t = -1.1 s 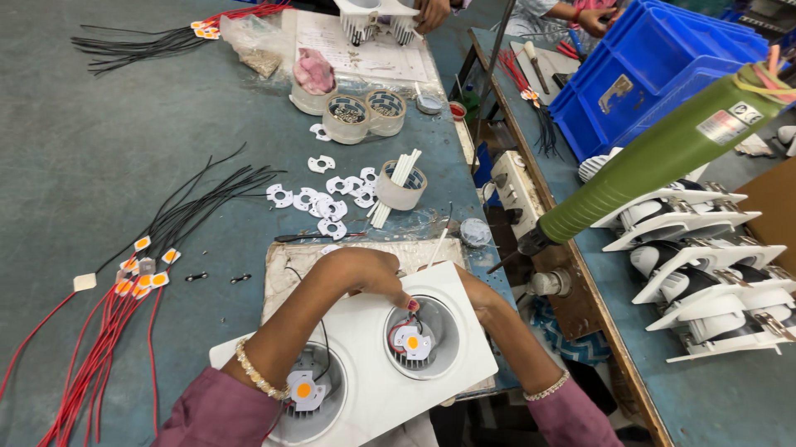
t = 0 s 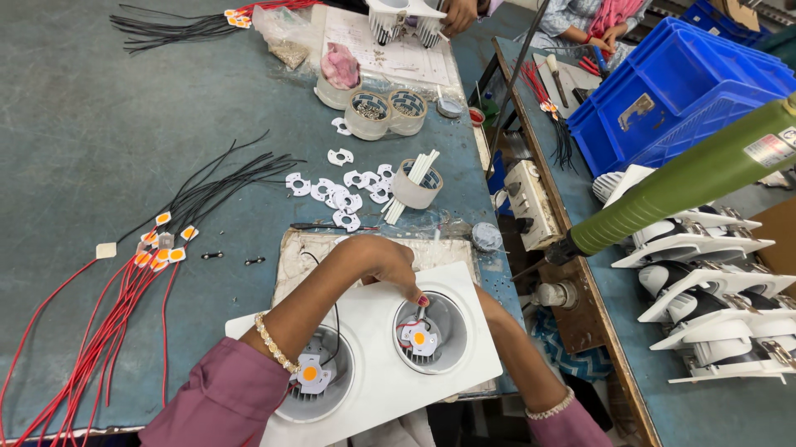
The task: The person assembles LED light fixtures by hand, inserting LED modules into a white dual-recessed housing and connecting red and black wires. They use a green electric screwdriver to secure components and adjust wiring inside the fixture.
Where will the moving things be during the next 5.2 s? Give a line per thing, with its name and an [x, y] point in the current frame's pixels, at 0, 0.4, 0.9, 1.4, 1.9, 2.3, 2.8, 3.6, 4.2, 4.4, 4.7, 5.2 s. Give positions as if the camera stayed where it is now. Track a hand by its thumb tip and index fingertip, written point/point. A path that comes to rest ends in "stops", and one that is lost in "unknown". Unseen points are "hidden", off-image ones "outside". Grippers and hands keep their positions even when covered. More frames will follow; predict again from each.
left hand: [419, 306]/[398, 279] [419, 324]/[425, 264] [422, 318]/[431, 262] [420, 311]/[431, 258] [415, 304]/[428, 257] [414, 300]/[428, 260] [413, 301]/[432, 259] [421, 334]/[438, 251] [422, 347]/[419, 335] [437, 345]/[419, 342] [429, 343]/[419, 336] [426, 340]/[410, 336]
right hand: [430, 289]/[417, 287] [470, 318]/[464, 305] [445, 340]/[428, 325] [441, 336]/[435, 320] [483, 249]/[469, 245] [463, 219]/[457, 224] [460, 208]/[456, 213] [463, 301]/[454, 295] [474, 288]/[462, 282] [460, 223]/[459, 214] [441, 209]/[437, 210] [442, 186]/[440, 193]

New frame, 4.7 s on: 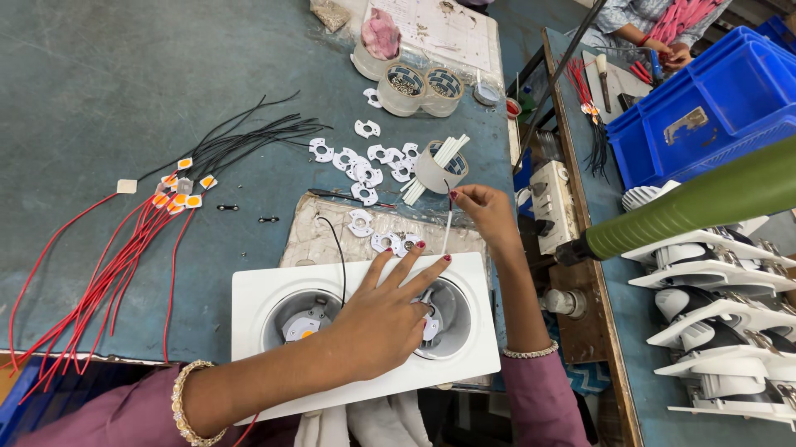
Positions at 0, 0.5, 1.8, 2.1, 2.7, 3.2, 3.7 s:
left hand: [422, 327]/[413, 318] [420, 323]/[405, 317] [424, 316]/[405, 310] [424, 318]/[410, 310] [418, 319]/[409, 302] [419, 319]/[412, 297] [420, 315]/[417, 292]
right hand: [457, 196]/[453, 196] [461, 171]/[458, 179] [450, 311]/[431, 293] [452, 314]/[434, 293] stops

